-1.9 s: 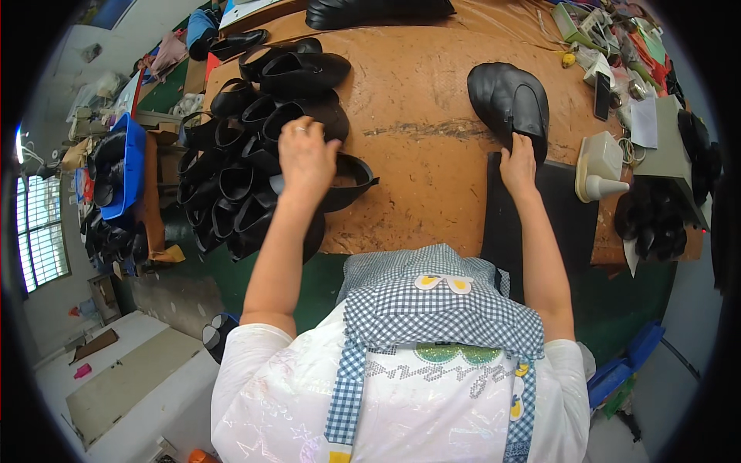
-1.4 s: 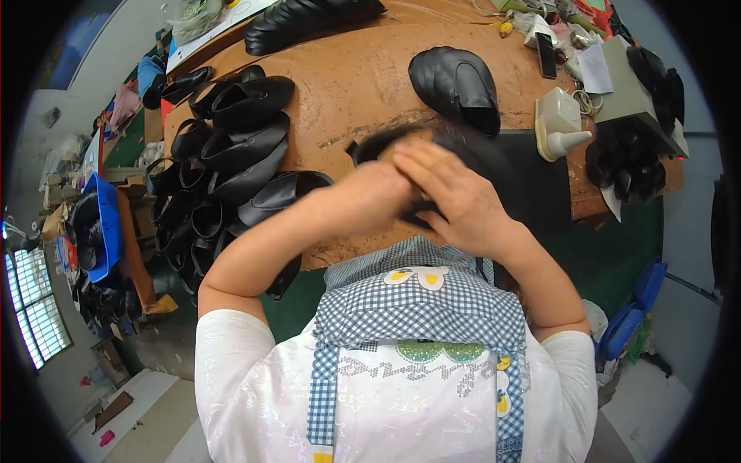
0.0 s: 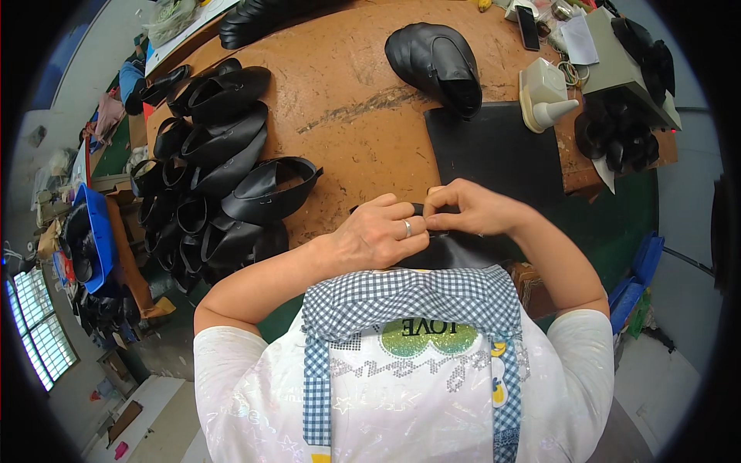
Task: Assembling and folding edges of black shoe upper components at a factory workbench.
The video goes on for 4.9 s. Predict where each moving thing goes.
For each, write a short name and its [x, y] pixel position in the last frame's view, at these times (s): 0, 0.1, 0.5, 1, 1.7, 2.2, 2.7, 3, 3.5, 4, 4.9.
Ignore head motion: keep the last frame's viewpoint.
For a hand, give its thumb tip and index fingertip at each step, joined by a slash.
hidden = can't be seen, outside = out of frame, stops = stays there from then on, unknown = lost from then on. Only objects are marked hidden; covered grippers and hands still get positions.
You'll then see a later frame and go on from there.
black leather shoe upper: [449, 248] [441, 247] [429, 247] [432, 236] [421, 237] [415, 238] [408, 236] [414, 236] [410, 242] [406, 243] [395, 214]
left hand: [411, 243]/[419, 239] [410, 243]/[404, 229] [393, 244]/[381, 230] [391, 238]/[380, 222] [401, 242]/[392, 224] [397, 231]/[391, 218] [403, 231]/[391, 220] [404, 238]/[391, 223] [401, 243]/[393, 228] [399, 234]/[392, 225] [392, 217]/[396, 186]
right hand: [431, 230]/[427, 229] [429, 233]/[429, 231] [414, 235]/[418, 232] [419, 219]/[424, 222] [415, 225]/[417, 234] [431, 215]/[429, 223] [428, 208]/[427, 217] [430, 222]/[430, 218] [424, 221]/[424, 225] [417, 216]/[419, 222] [429, 193]/[429, 199]

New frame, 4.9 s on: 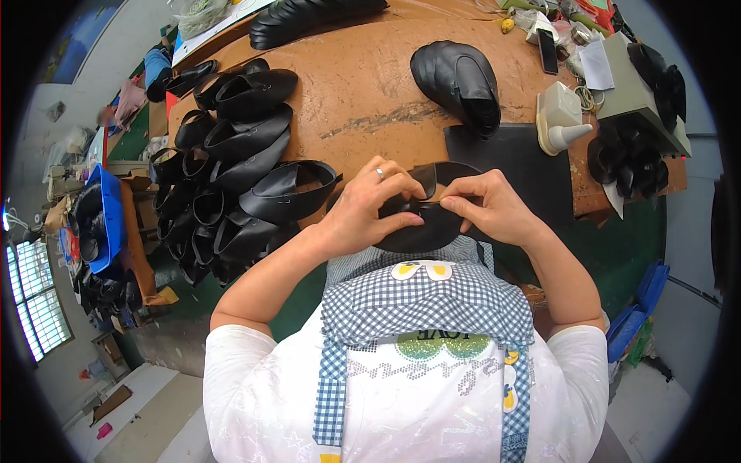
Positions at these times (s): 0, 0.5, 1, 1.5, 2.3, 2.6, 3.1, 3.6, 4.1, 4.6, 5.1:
black leather shoe upper: [415, 220] [377, 186] [399, 224] [412, 151] [496, 111] [479, 119] [484, 98] [479, 91] [472, 87] [466, 79] [467, 83]
left hand: [409, 225]/[416, 195] [411, 239]/[416, 229] [394, 258]/[410, 233] [417, 201]/[412, 180] [444, 70]/[426, 64] [434, 61]/[426, 76] [432, 58]/[425, 75] [420, 63]/[420, 77] [408, 61]/[412, 72] [414, 81]/[414, 80] [410, 71]/[411, 78]
right hand: [446, 205]/[445, 211] [423, 224]/[413, 229] [420, 223]/[424, 234] [430, 189]/[435, 189] [489, 161]/[495, 153] [462, 171]/[467, 163] [470, 155]/[480, 134] [473, 148]/[478, 130] [470, 144]/[473, 128] [472, 131]/[470, 121] [468, 138]/[465, 126]

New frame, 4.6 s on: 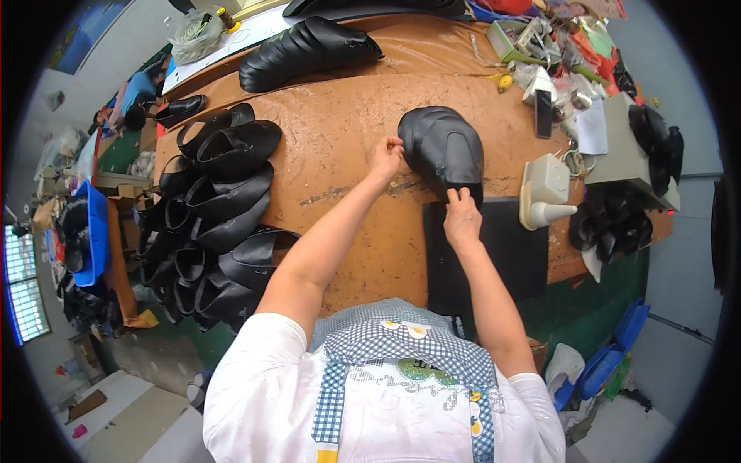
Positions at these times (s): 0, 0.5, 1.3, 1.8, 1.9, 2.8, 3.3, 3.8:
black leather shoe upper: [255, 258] [255, 258] [255, 258] [255, 258] [255, 258] [266, 253] [364, 339] [395, 318]
left hand: [400, 144]/[400, 143] [397, 130]/[398, 137] [391, 188]/[387, 187] [379, 232]/[406, 225] [342, 238]/[376, 223] [321, 233]/[305, 234] [347, 335]/[358, 324] [378, 352]/[383, 338]
right hand: [452, 206]/[451, 197] [447, 212]/[445, 200] [446, 209]/[448, 200] [399, 233]/[404, 221] [397, 229]/[397, 224] [419, 266]/[408, 263] [389, 341]/[379, 320] [394, 348]/[393, 342]

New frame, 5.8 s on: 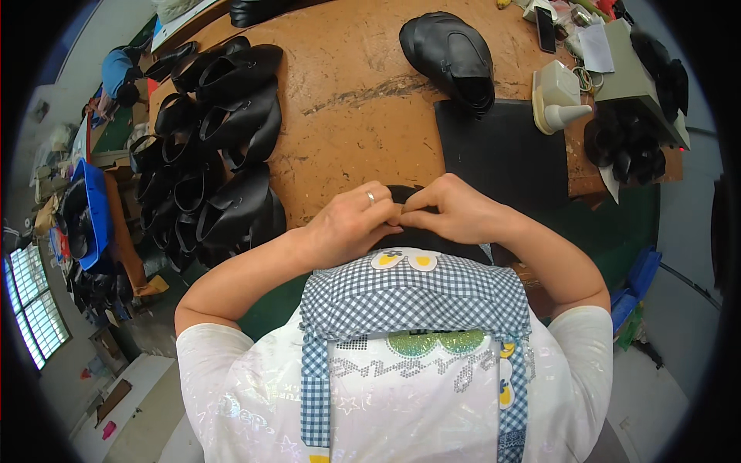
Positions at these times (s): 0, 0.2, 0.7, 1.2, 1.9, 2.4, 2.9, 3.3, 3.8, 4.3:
black leather shoe upper: [428, 231] [426, 229] [424, 225] [407, 237] [392, 245] [389, 237] [384, 237] [361, 235] [369, 233] [353, 203]
left hand: [393, 229]/[387, 218] [392, 221]/[382, 206] [398, 222]/[391, 207] [410, 230]/[407, 214] [415, 227]/[404, 211] [416, 226]/[404, 210] [417, 225]/[403, 206] [418, 223]/[407, 208] [413, 227]/[407, 210] [409, 210]/[413, 188]
right hand: [410, 218]/[412, 216] [418, 209]/[418, 204] [433, 205]/[435, 213] [430, 211]/[429, 218] [450, 207]/[451, 212] [433, 210]/[434, 207] [424, 208]/[426, 210] [420, 204]/[422, 213] [416, 207]/[417, 216] [419, 198]/[424, 208]

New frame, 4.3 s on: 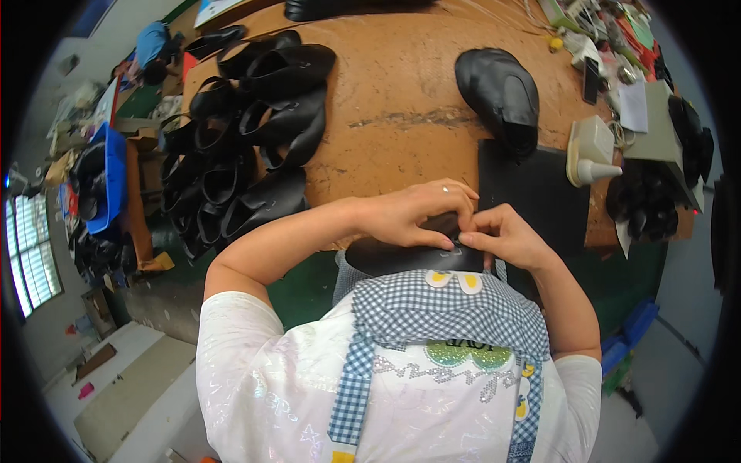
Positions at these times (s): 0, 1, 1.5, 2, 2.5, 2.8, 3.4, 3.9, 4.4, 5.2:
black leather shoe upper: [419, 249] [449, 253] [523, 133] [505, 99] stops
black leather shoe upper: [264, 200] [264, 200] [262, 207] [311, 177] [467, 189] [494, 182] [461, 233] [465, 255] [466, 260] [482, 268]
left hand: [451, 249]/[458, 230] [423, 264]/[441, 254] [259, 231]/[239, 219] [320, 193]/[314, 186] [426, 209]/[429, 195] [448, 221]/[440, 209] [467, 235]/[467, 223] [471, 275]/[480, 265] [468, 280]/[463, 262] [470, 269]/[468, 254]
right hand: [461, 238]/[462, 247] [459, 243]/[460, 252] [530, 162]/[535, 156] [501, 150]/[503, 142] [449, 210]/[431, 179] [459, 212]/[448, 198] [475, 245]/[480, 231] [488, 269]/[484, 266] [469, 263]/[470, 265] [467, 250]/[469, 259]

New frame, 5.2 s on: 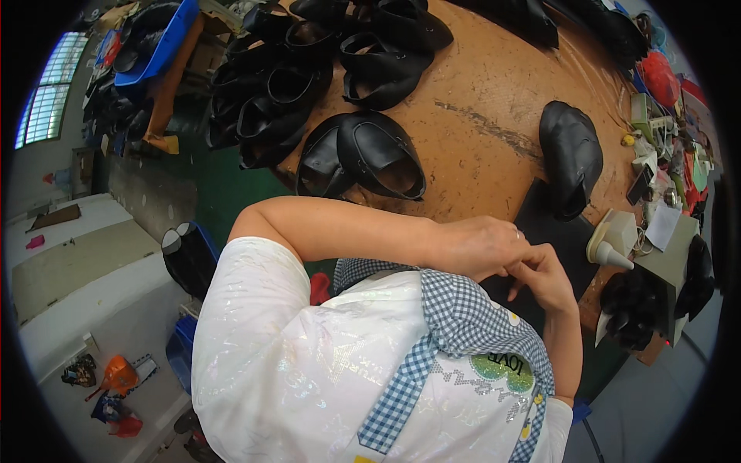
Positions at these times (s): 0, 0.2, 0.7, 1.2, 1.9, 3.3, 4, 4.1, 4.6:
black leather shoe upper: [507, 284] [494, 273] [496, 279] [492, 279] [491, 272] [462, 257] [462, 328] [463, 327] [471, 317]
left hand: [508, 276]/[512, 262] [494, 265]/[494, 246] [502, 271]/[500, 256] [494, 264]/[502, 253] [497, 268]/[496, 247] [498, 282]/[500, 264] [464, 338]/[474, 322] [466, 335]/[475, 320] [356, 233]/[358, 231]
right hand: [507, 260]/[502, 270] [516, 262]/[511, 272] [516, 267]/[506, 271] [513, 262]/[502, 266] [523, 266]/[519, 267] [502, 270]/[495, 275] [477, 317]/[481, 326] [478, 315]/[483, 325] [493, 310]/[497, 320]

